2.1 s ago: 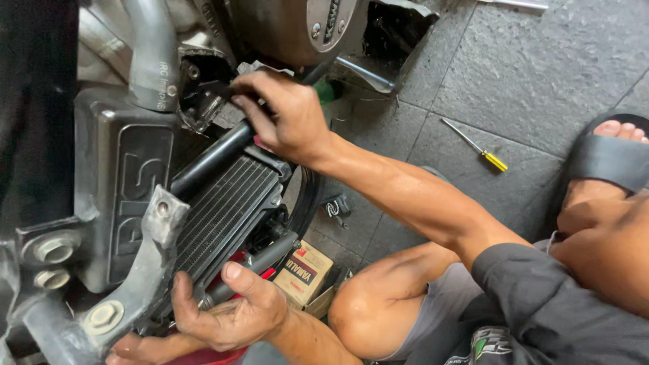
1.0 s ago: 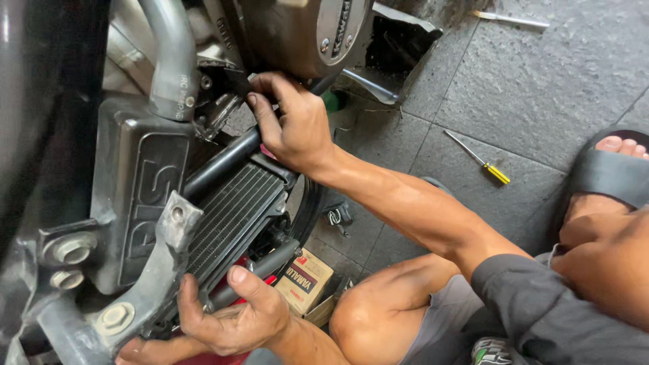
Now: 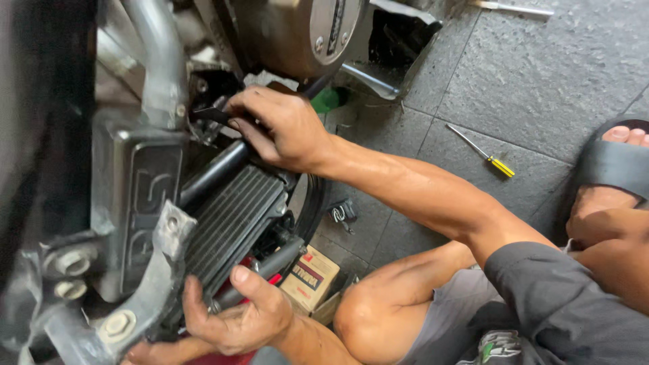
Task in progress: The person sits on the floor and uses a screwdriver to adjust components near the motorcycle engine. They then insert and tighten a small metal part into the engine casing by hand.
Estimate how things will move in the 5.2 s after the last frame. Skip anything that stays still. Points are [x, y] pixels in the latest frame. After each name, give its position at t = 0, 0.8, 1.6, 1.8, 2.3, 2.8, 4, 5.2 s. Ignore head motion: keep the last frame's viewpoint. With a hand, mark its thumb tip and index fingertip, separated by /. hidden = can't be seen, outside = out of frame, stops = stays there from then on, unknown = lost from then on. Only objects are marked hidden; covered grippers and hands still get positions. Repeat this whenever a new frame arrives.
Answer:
flat dark metal scraper blade: [214, 116] [208, 123] [225, 92] [229, 83] [202, 67] hidden [217, 60] [214, 106]
left hand: [233, 266]/[194, 279] [234, 259]/[192, 274] [235, 263]/[197, 275] [235, 258]/[198, 271] [236, 255]/[200, 267] [234, 255]/[198, 265] [232, 251]/[196, 259] [220, 253]/[191, 268]
right hand: [237, 123]/[232, 108] [233, 127]/[224, 113] [229, 142]/[216, 130] [242, 98]/[239, 81] [212, 84]/[211, 65] [200, 111]/[192, 90] [213, 71]/[222, 64] [212, 90]/[214, 88]

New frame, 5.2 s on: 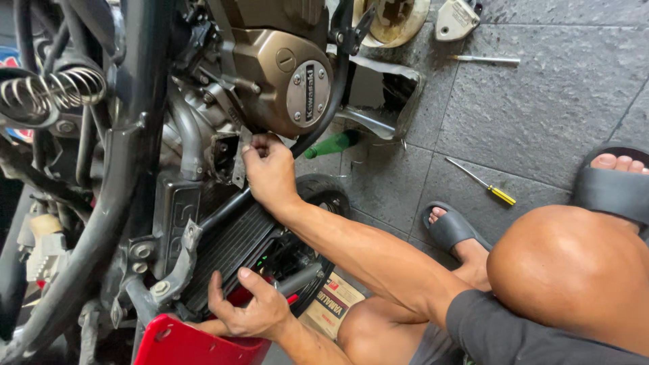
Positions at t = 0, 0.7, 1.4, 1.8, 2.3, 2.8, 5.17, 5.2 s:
flat dark metal scraper blade: [241, 157] [234, 140] [239, 137] [240, 138] [217, 143] [219, 148] hidden hidden
left hand: [241, 270]/[219, 281] [240, 268]/[218, 275] [244, 268]/[221, 275] [244, 268]/[222, 274] [246, 271]/[224, 282] [248, 270]/[226, 277] [479, 109]/[477, 84] [483, 106]/[482, 81]
right hand: [239, 147]/[242, 144] [239, 145]/[243, 141] [240, 143]/[242, 134] [244, 142]/[246, 135] [230, 146]/[231, 134] [228, 145]/[228, 132] [461, 113]/[453, 99] [464, 114]/[456, 99]

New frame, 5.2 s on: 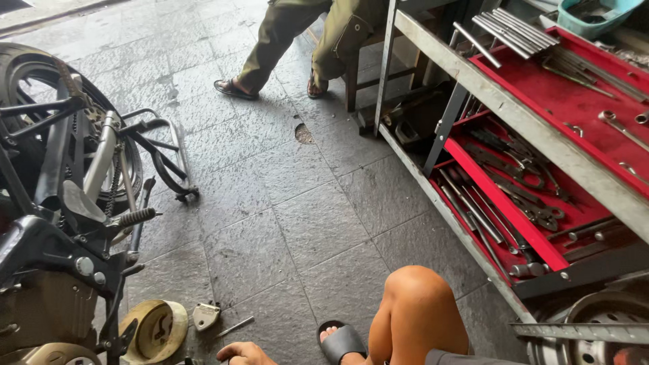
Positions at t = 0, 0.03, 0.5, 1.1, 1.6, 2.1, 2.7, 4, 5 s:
left hand: [231, 353]/[222, 340] [233, 351]/[224, 338] [239, 357]/[229, 343] outside outside outside outside outside outside
right hand: [219, 361]/[212, 357] [221, 360]/[214, 356] [237, 349]/[235, 352] outside outside outside outside outside outside

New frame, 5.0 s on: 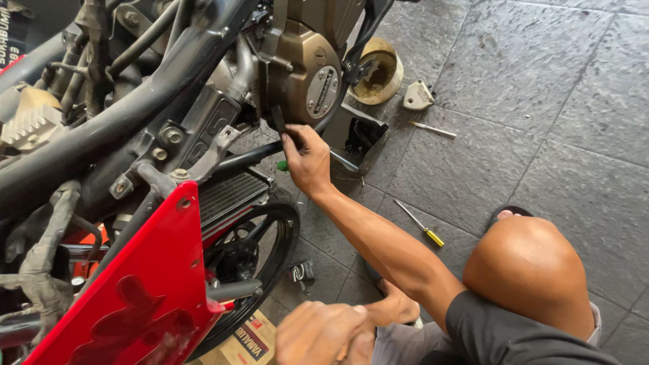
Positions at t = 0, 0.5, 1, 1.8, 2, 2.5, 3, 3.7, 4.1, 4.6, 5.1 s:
flat dark metal scraper blade: [280, 121] [267, 108] [263, 119] [255, 122] [253, 122] [254, 123] hidden hidden [268, 94] [278, 103] [269, 105]
left hand: [364, 322]/[355, 307] [371, 322]/[362, 305] [358, 319]/[360, 309] [377, 318]/[367, 298] [375, 315]/[366, 297] [371, 320]/[362, 299] [368, 315]/[360, 297] [368, 317]/[360, 301] [369, 314]/[363, 299] [360, 310]/[363, 299] [355, 308]/[361, 299]
right hand: [285, 137]/[286, 128] [268, 125]/[274, 118] [263, 126]/[269, 124] [251, 118]/[256, 116] [255, 119]/[260, 118] [258, 121]/[263, 119] [235, 120]/[241, 114] [236, 126]/[239, 114] [258, 118]/[260, 107] [253, 117]/[257, 110] [248, 118]/[251, 107]

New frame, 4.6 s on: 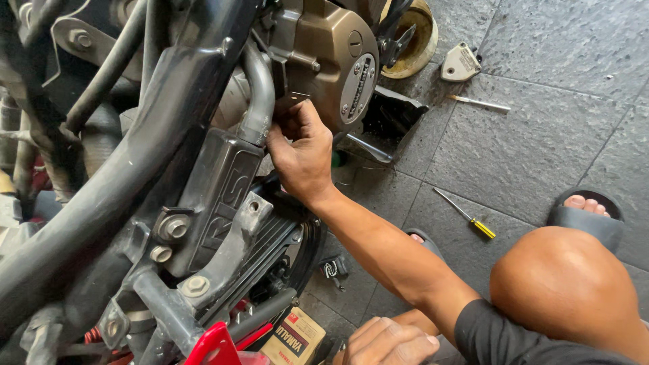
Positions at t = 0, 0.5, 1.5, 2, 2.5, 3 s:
flat dark metal scraper blade: [295, 101] [285, 107] [282, 107] [280, 107] [290, 117] [300, 126]
left hand: [424, 350]/[429, 340] [416, 345]/[423, 337] [442, 353]/[430, 334] [425, 351]/[427, 339] [422, 353]/[429, 342] [426, 358]/[428, 344]
right hand: [266, 123]/[270, 114] [260, 126]/[263, 113] [257, 154]/[249, 138] [266, 124]/[269, 121] [255, 133]/[254, 126] [296, 161]/[302, 132]

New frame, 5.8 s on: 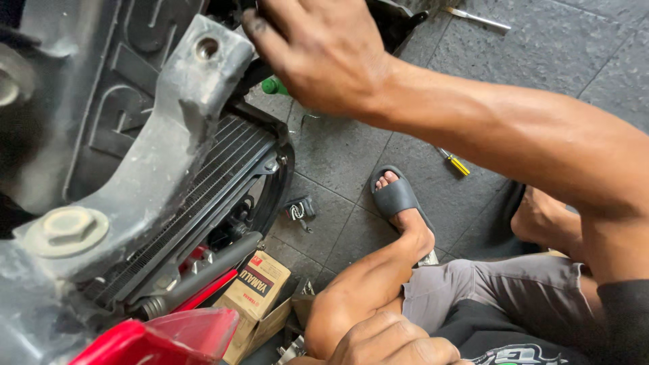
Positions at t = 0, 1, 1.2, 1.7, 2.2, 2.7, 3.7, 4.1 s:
flat dark metal scraper blade: hidden hidden hidden [285, 39] [258, 39] [248, 47] [235, 84] [231, 79]
left hand: [446, 364]/[459, 360] [447, 351]/[453, 341] [453, 345]/[462, 332] [452, 344]/[463, 330] [453, 347]/[473, 340] [455, 345]/[474, 337] [459, 343]/[469, 330] [482, 353]/[475, 323]
right hand: [277, 36]/[252, 7] [215, 75]/[194, 54] [215, 74]/[193, 56] [281, 44]/[292, 32] [261, 46]/[266, 36] [251, 51]/[255, 38] [215, 87]/[230, 80] [216, 75]/[231, 70]

